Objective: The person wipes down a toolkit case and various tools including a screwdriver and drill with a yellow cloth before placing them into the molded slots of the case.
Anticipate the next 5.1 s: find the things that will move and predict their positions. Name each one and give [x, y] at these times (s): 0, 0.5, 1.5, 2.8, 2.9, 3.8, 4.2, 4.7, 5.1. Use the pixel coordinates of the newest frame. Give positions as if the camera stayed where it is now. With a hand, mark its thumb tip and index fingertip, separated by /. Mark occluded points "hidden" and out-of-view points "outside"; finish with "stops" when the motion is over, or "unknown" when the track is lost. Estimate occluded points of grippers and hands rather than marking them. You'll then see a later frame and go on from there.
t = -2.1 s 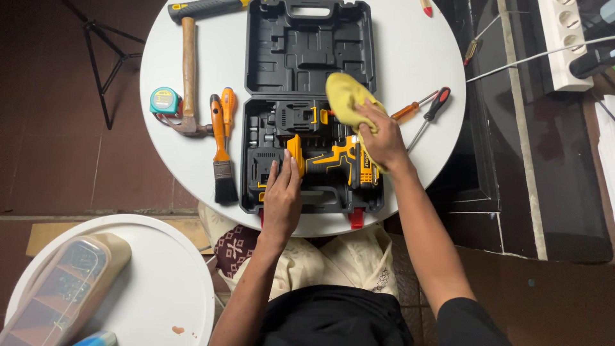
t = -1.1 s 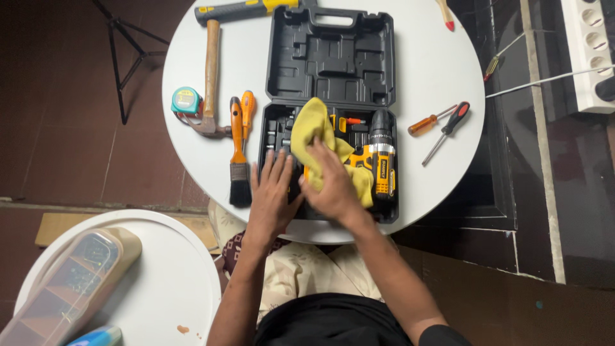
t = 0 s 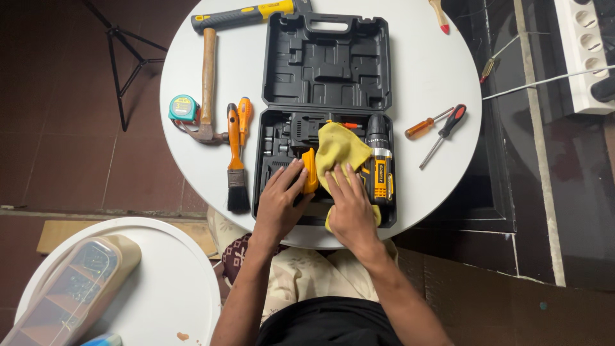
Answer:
yellow cloth: [340, 154] [350, 161] [310, 110] [339, 155] [341, 157] [285, 188] [272, 193] [278, 229] [407, 197]
left hand: [309, 195]/[306, 169] [305, 174]/[306, 148] [308, 150]/[277, 83] [298, 141]/[249, 88] [292, 159]/[275, 120] [287, 211]/[230, 157] [292, 217]/[225, 162] [278, 212]/[228, 158] [286, 219]/[253, 155]
right hand: [339, 205]/[330, 174] [385, 161]/[367, 156] [317, 138]/[298, 129] [368, 129]/[353, 123] [348, 147]/[354, 125] [284, 219]/[265, 206] [268, 184]/[261, 143] [278, 220]/[261, 202] [428, 195]/[424, 166]

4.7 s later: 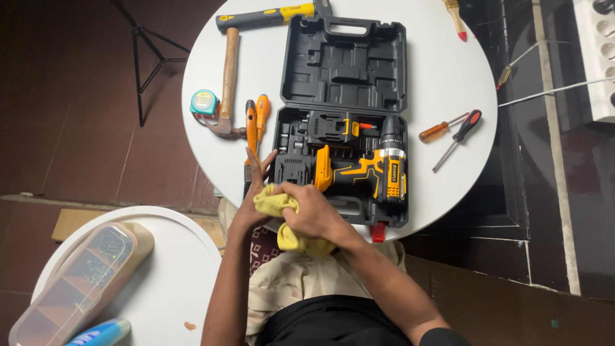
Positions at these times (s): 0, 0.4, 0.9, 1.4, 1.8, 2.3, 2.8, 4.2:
yellow cloth: [288, 219] [417, 192] [422, 187] [426, 190] [427, 186] [437, 183] stops
black plastic drill case: [343, 121] [343, 121] [343, 121] [343, 121] [343, 121] [345, 125] [349, 128] [346, 161]
left hand: [289, 204]/[242, 149] [296, 211]/[267, 146] [291, 151]/[271, 109] [291, 84]/[274, 69] [282, 80]/[281, 68] [285, 70]/[281, 45] [248, 76]/[272, 64] [295, 186]/[273, 160]
right hand: [289, 210]/[273, 192] [438, 190]/[435, 162] [423, 172]/[434, 148] [418, 154]/[426, 139] [426, 204]/[417, 173] [442, 77]/[452, 63] [489, 84]/[461, 70] [379, 244]/[397, 227]

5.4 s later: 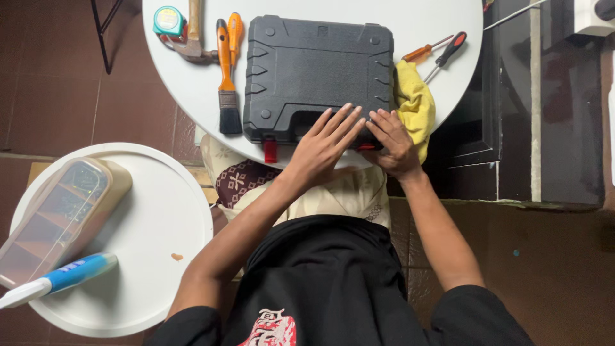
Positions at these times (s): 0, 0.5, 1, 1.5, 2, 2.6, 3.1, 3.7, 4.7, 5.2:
yellow cloth: [414, 108] [414, 108] [414, 108] [414, 108] [414, 108] [414, 108] [412, 98] [391, 58] [386, 65] [396, 82]
left hand: [344, 153]/[359, 119] [357, 149]/[365, 119] [309, 167]/[315, 129] [253, 161]/[271, 117] [272, 143]/[272, 120] [274, 140]/[269, 125] [365, 97]/[353, 54] [362, 81]/[354, 44] [337, 72]/[337, 40] [334, 74]/[335, 41]
right hand: [361, 152]/[369, 124] [369, 150]/[371, 121] [346, 159]/[348, 138] [282, 157]/[273, 128] [289, 146]/[284, 112] [314, 126]/[311, 106] [399, 130]/[413, 99] [405, 62]/[403, 22] [361, 102]/[362, 80] [410, 84]/[416, 52]

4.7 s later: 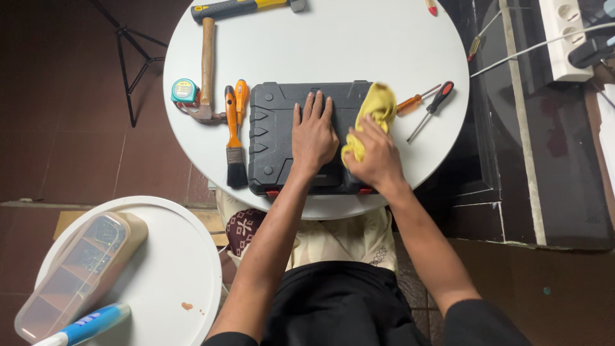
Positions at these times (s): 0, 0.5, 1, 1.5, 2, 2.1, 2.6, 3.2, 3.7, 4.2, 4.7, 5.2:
yellow cloth: [373, 117] [380, 137] [363, 102] [366, 171] [352, 91] [349, 100] [369, 195] [358, 104] [381, 190] [388, 95] [359, 126] [361, 158]
right hand: [352, 151]/[352, 131] [393, 138]/[397, 108] [334, 122]/[347, 89] [368, 180]/[365, 168] [352, 93]/[352, 74] [347, 109]/[353, 85] [384, 197]/[369, 184] [358, 109]/[364, 83] [387, 191]/[387, 165] [394, 88]/[386, 64] [353, 157]/[345, 135] [396, 169]/[373, 143]

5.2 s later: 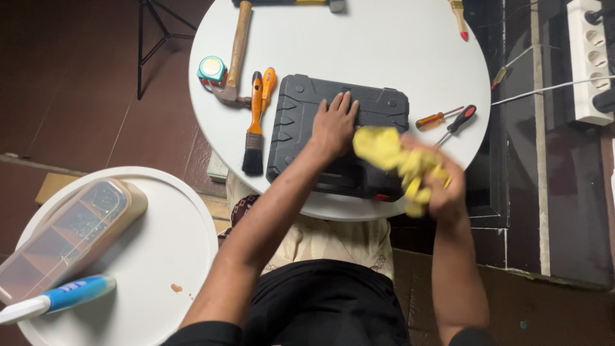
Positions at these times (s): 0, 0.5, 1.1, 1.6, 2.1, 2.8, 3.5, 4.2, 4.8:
yellow cloth: [399, 161] [351, 104] [354, 156] [402, 105] [306, 108] [307, 185] [296, 116] [286, 111] [272, 130]
left hand: [360, 125]/[354, 96] [335, 120]/[326, 94] [325, 118]/[320, 96] [319, 128]/[313, 99] [284, 146]/[276, 118] [280, 141]/[277, 117] [305, 197]/[246, 135] [306, 197]/[253, 137] [309, 203]/[241, 153]
right hand: [430, 177]/[409, 150] [355, 108]/[343, 88] [362, 180]/[347, 159] [443, 107]/[414, 94] [300, 140]/[307, 97] [315, 196]/[316, 187] [294, 144]/[287, 113] [283, 121]/[286, 96] [266, 149]/[265, 134]

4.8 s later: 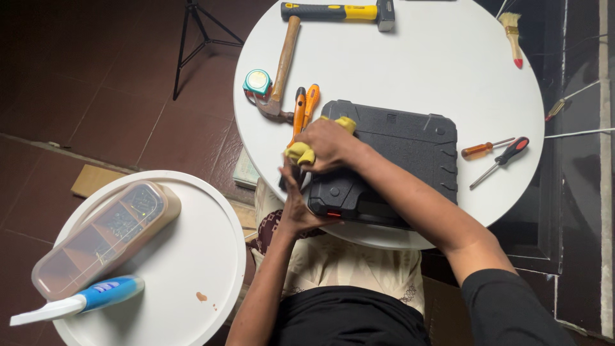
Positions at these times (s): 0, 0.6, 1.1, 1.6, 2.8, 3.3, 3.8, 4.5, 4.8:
yellow cloth: [309, 146] [303, 186] [297, 108] [318, 112] [310, 114] [298, 176] [278, 136] [308, 138] [302, 179]
left hand: [342, 223]/[279, 170] [344, 221]/[305, 179] [299, 117]/[288, 89] [328, 111]/[317, 101] [315, 107]/[309, 100] [309, 169]/[298, 161] [284, 134]/[257, 109] [327, 133]/[314, 126] [324, 183]/[305, 161]
right hand: [302, 164]/[302, 150] [304, 192]/[297, 177] [349, 138]/[356, 103] [348, 136]/[357, 106] [348, 136]/[362, 108] stops

